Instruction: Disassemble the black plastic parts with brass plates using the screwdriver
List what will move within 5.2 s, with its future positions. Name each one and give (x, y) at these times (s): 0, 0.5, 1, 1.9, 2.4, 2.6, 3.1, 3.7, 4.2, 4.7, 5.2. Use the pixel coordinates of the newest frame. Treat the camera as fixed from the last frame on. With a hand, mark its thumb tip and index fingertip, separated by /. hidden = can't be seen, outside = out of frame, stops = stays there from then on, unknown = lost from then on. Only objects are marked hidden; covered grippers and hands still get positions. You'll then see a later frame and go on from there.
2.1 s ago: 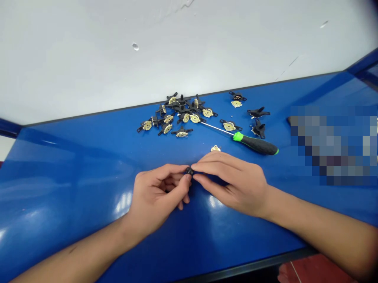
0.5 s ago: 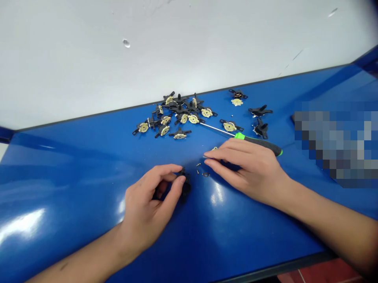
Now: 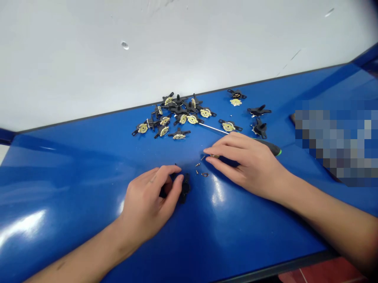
black plastic housing with two tabs: (185, 189) (183, 196) (184, 199) (188, 194) stops
small black plastic shaft insert: (177, 165) (174, 170) (174, 170) (183, 179) (188, 184) (188, 184) (192, 184) (196, 191) (192, 179) (192, 174) (192, 179)
left hand: (179, 179)/(181, 173) (190, 195)/(188, 188) (193, 197)/(190, 188) (180, 184)/(181, 185) (187, 189)/(189, 190) (186, 189)/(187, 190) (191, 193)/(188, 190) (197, 198)/(195, 195) (189, 181)/(191, 178) (188, 177)/(190, 177) (189, 181)/(191, 180)
right hand: (209, 158)/(204, 154) (211, 159)/(203, 157) (211, 160)/(208, 164) (210, 180)/(200, 183) (202, 192)/(194, 194) (201, 195)/(194, 194) (205, 193)/(198, 192) (206, 187)/(197, 176) (201, 165)/(198, 167) (207, 191)/(208, 196) (200, 187)/(196, 191)

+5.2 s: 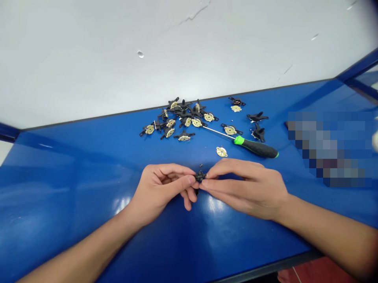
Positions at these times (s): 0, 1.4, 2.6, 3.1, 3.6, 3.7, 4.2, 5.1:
black plastic housing with two tabs: (197, 192) (197, 192) (196, 184) (198, 174) (198, 177) (199, 178) (201, 178) (198, 176)
small black plastic shaft insert: (200, 177) (210, 181) (204, 191) (207, 180) (203, 178) (202, 178) hidden hidden
left hand: (197, 178)/(198, 178) (199, 218)/(201, 175) (197, 194)/(200, 181) (193, 187)/(203, 172) (193, 183)/(199, 177) (193, 185)/(201, 179) (194, 189)/(203, 183) (192, 187)/(205, 182)
right hand: (207, 184)/(204, 188) (212, 186)/(213, 185) (208, 195)/(205, 194) (210, 184)/(210, 184) (204, 183)/(206, 184) (202, 182)/(204, 185) (200, 184)/(200, 189) (206, 182)/(200, 191)

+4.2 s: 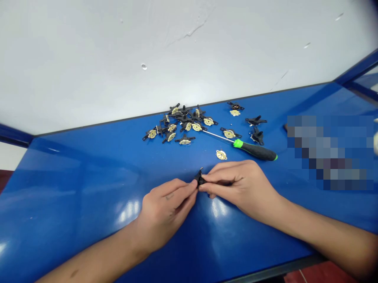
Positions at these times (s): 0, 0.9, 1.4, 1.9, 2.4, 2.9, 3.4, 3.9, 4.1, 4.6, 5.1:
black plastic housing with two tabs: (200, 180) (197, 178) (203, 187) (203, 186) (203, 187) (199, 182) (200, 178) (200, 181) (202, 184) (207, 191) (204, 194)
left hand: (194, 191)/(203, 185) (193, 189)/(205, 183) (198, 193)/(209, 189) (199, 192)/(207, 187) (200, 193)/(208, 189) (199, 187)/(203, 180) (196, 183)/(198, 176) (198, 183)/(199, 177) (199, 186)/(202, 180) (201, 190)/(203, 185) (199, 188)/(206, 184)
right hand: (201, 186)/(200, 191) (206, 184)/(200, 193) (210, 189)/(207, 191) (211, 189)/(206, 192) (210, 190)/(206, 193) (208, 186)/(203, 187) (210, 184)/(202, 178) (207, 186)/(199, 179) (211, 193)/(203, 186) (215, 200)/(206, 195) (216, 201)/(204, 196)

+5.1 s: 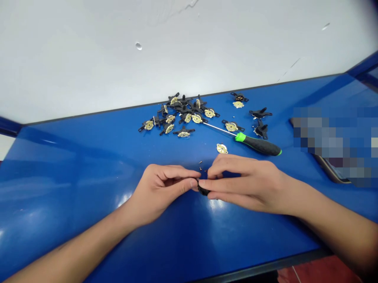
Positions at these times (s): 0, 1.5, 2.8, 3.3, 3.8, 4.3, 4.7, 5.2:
black plastic housing with two tabs: (203, 189) (202, 184) (192, 171) (196, 176) (195, 173) (193, 175) stops
left hand: (198, 183)/(205, 178) (199, 183)/(200, 179) (194, 171)/(201, 167) (198, 179)/(208, 172) (198, 178)/(205, 168) (200, 183)/(207, 175) (197, 183)/(205, 176) (197, 184)/(209, 177)
right hand: (215, 196)/(202, 191) (214, 184)/(206, 179) (215, 177)/(210, 180) (207, 179)/(205, 173) (201, 177)/(199, 178) (201, 178)/(200, 182) (206, 175)/(202, 175) (201, 177)/(197, 174)

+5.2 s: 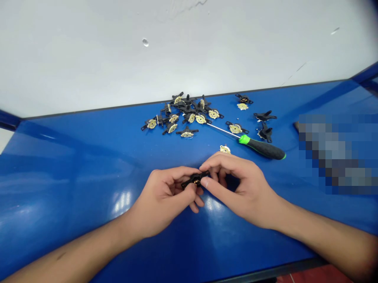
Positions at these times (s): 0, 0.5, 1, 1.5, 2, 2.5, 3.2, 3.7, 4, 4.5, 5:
black plastic housing with two tabs: (196, 178) (196, 180) (197, 182) (194, 177) (193, 174) (192, 172) (191, 172) (192, 173) (193, 172) (194, 174) (196, 173)
round brass plate: (225, 149) (225, 149) (225, 149) (225, 149) (225, 149) (225, 149) (226, 149) (226, 169) (214, 179) (205, 181) (200, 180)
left hand: (200, 186)/(213, 179) (199, 187)/(215, 182) (202, 187)/(216, 185) (197, 178)/(203, 174) (195, 174)/(201, 170) (194, 172)/(199, 170) (193, 172)/(198, 170) (195, 173)/(200, 171) (196, 173)/(200, 170) (196, 178)/(202, 170) (196, 175)/(208, 174)
right hand: (204, 178)/(201, 175) (202, 182)/(202, 178) (203, 185)/(203, 182) (217, 165)/(213, 167) (208, 166)/(201, 165) (225, 158)/(218, 155) (230, 157)/(221, 147) (224, 168)/(225, 168) (212, 179)/(217, 175) (207, 182)/(211, 178) (203, 187)/(211, 178)

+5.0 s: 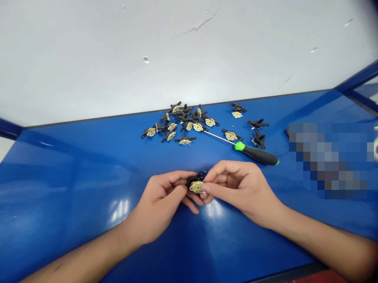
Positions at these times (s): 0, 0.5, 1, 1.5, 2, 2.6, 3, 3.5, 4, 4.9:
black plastic housing with two tabs: (194, 180) (195, 179) (195, 181) (198, 181) (198, 182) (198, 185) (198, 185) (198, 187) (196, 186) (195, 179)
left hand: (194, 182)/(206, 180) (196, 183)/(211, 184) (194, 184)/(211, 180) (201, 186)/(211, 185) (199, 185)/(207, 187) (201, 191)/(209, 188) (202, 192)/(211, 189) (203, 195)/(215, 189) (207, 193)/(214, 193) (205, 186)/(206, 188)
right hand: (200, 193)/(208, 185) (197, 186)/(204, 183) (198, 186)/(204, 184) (202, 183)/(205, 183) (203, 184)/(200, 178) (202, 185)/(200, 181) (199, 191)/(198, 185) (199, 193)/(204, 191) (201, 188)/(201, 188) (211, 174)/(205, 175)

